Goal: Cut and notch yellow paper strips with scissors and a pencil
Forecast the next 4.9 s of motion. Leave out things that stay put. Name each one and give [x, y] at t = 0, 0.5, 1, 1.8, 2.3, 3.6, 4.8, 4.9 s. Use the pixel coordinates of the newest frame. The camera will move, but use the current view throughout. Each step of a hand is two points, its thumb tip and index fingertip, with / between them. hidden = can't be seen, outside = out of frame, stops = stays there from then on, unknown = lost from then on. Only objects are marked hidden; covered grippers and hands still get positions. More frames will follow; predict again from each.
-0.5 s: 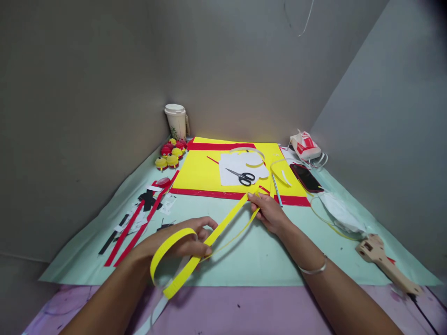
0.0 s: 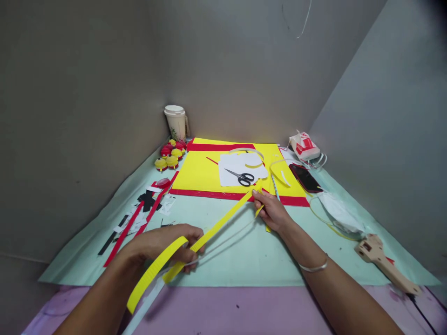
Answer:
long yellow paper strip: [175, 258] [188, 263] [189, 260] [171, 209] [221, 198] [206, 255] [202, 278] [202, 279]
long yellow paper strip: [213, 231] [215, 230] [213, 227] [222, 258] [226, 253] [226, 261] [229, 267] [229, 269]
long yellow paper strip: [230, 241] [235, 239] [250, 261] [230, 258] [220, 261] [217, 262] [229, 257] [229, 258]
right hand: [253, 190]/[259, 201] [258, 187]/[263, 197] [260, 186]/[265, 197] [244, 205]/[251, 212] [245, 199]/[248, 210] [246, 194]/[250, 205] [242, 199]/[247, 209] [242, 200]/[245, 206]

